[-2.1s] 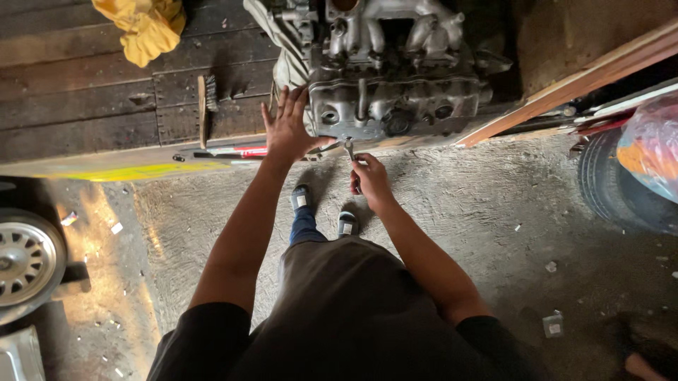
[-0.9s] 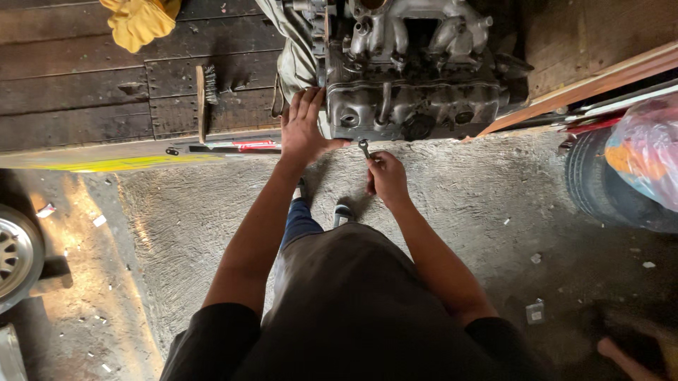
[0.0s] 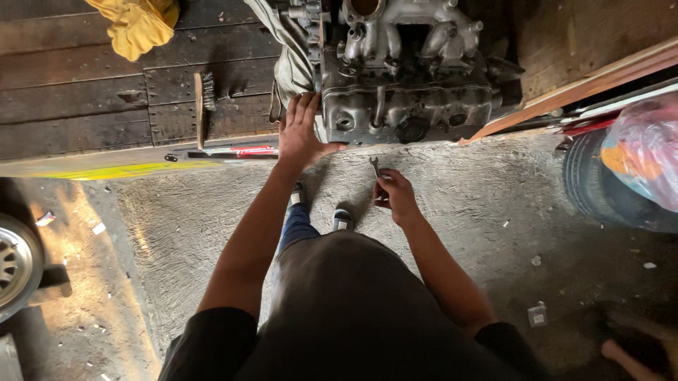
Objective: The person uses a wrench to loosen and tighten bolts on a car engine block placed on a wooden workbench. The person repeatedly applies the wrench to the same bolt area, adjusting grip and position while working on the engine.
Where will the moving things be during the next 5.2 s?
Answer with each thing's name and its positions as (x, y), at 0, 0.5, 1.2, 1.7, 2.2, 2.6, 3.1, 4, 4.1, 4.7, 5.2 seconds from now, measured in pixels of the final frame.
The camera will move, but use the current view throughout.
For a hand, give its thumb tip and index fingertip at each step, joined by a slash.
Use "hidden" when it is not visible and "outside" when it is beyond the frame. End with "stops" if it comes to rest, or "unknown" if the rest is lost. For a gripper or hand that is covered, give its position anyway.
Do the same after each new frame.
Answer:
metal open-end wrench: (378, 177) (366, 164) (364, 164) (365, 164) (365, 161) (372, 158) (371, 166) (368, 166) (368, 165) (372, 162) (372, 148)
right hand: (381, 178)/(378, 174) (369, 166)/(364, 165) (366, 163)/(361, 163) (368, 165)/(363, 166) (369, 162)/(363, 162) (374, 159)/(375, 161) (374, 170)/(373, 169) (369, 167)/(368, 166) (369, 168)/(369, 166) (372, 165)/(371, 163) (385, 163)/(381, 147)

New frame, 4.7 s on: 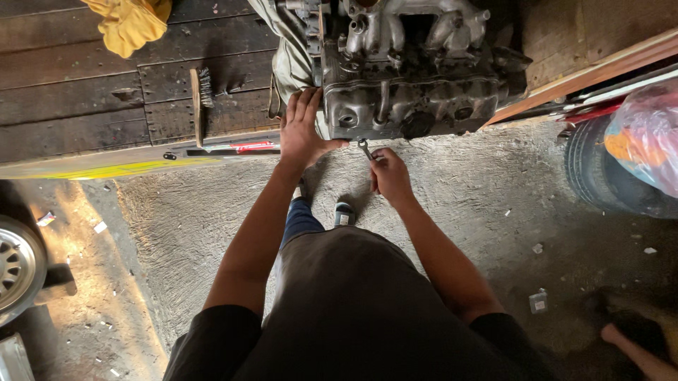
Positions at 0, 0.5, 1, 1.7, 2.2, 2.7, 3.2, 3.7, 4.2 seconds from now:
metal open-end wrench: (371, 159) (371, 144) (374, 162) (369, 161) (370, 159) (377, 150) (387, 171) (369, 160) (369, 159)
right hand: (372, 162)/(370, 160) (384, 160)/(381, 143) (377, 168)/(375, 165) (373, 163)/(368, 162) (373, 163)/(372, 163) (379, 156)/(382, 151) (390, 174)/(388, 172) (373, 162)/(370, 163) (372, 159)/(369, 161)

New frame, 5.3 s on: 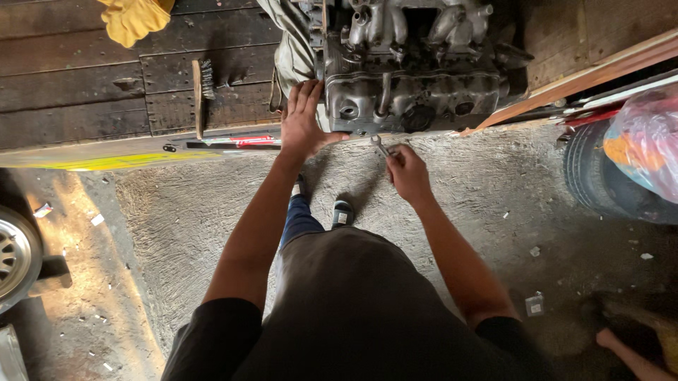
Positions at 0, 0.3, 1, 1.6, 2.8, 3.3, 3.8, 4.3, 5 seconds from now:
metal open-end wrench: (385, 152) (372, 159) (368, 155) (370, 154) (385, 157) (371, 153) (372, 153) (381, 142) (371, 153)
right hand: (387, 158)/(386, 155) (376, 163)/(374, 157) (371, 157)/(369, 152) (372, 157)/(371, 150) (387, 161)/(387, 156) (374, 156)/(373, 154) (373, 157)/(373, 153) (385, 148)/(387, 145) (375, 156)/(373, 152)

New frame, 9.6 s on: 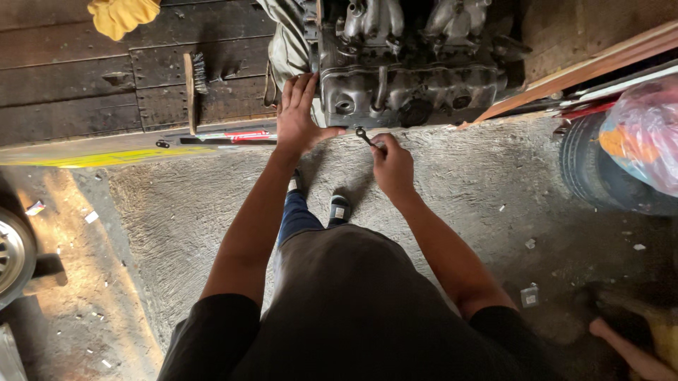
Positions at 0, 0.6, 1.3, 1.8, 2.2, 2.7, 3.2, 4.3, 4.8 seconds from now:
metal open-end wrench: (372, 144) (376, 153) (366, 143) (375, 118) (380, 145) (375, 145) (381, 146) (378, 135) (378, 156)
left hand: (343, 139)/(313, 73) (340, 136)/(312, 73) (340, 133)/(309, 72) (331, 128)/(307, 65) (330, 145)/(289, 98) (351, 138)/(313, 102) (347, 147)/(319, 88) stops
right hand: (372, 149)/(375, 143) (379, 156)/(379, 147) (366, 146)/(368, 140) (386, 133)/(377, 117) (386, 151)/(385, 142) (381, 153)/(380, 148) (383, 151)/(384, 145) (397, 142)/(389, 133) (384, 161)/(382, 159)

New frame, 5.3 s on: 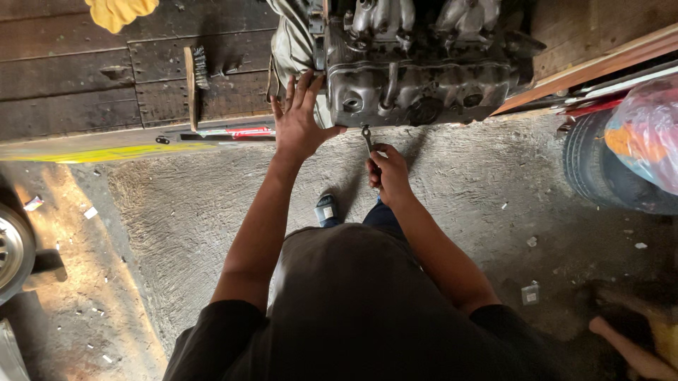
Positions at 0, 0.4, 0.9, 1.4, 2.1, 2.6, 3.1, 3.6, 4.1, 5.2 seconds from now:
metal open-end wrench: (372, 150) (369, 147) (370, 147) (382, 141) (374, 146) (372, 145) (373, 146) (377, 146) (386, 141) (369, 146)
right hand: (374, 152)/(371, 149) (372, 151)/(370, 149) (373, 152)/(371, 150) (386, 147)/(388, 143) (379, 150)/(376, 148) (378, 149)/(376, 150) (379, 150)/(377, 149) (380, 151)/(379, 150) (389, 147)/(392, 142) (373, 152)/(370, 149)

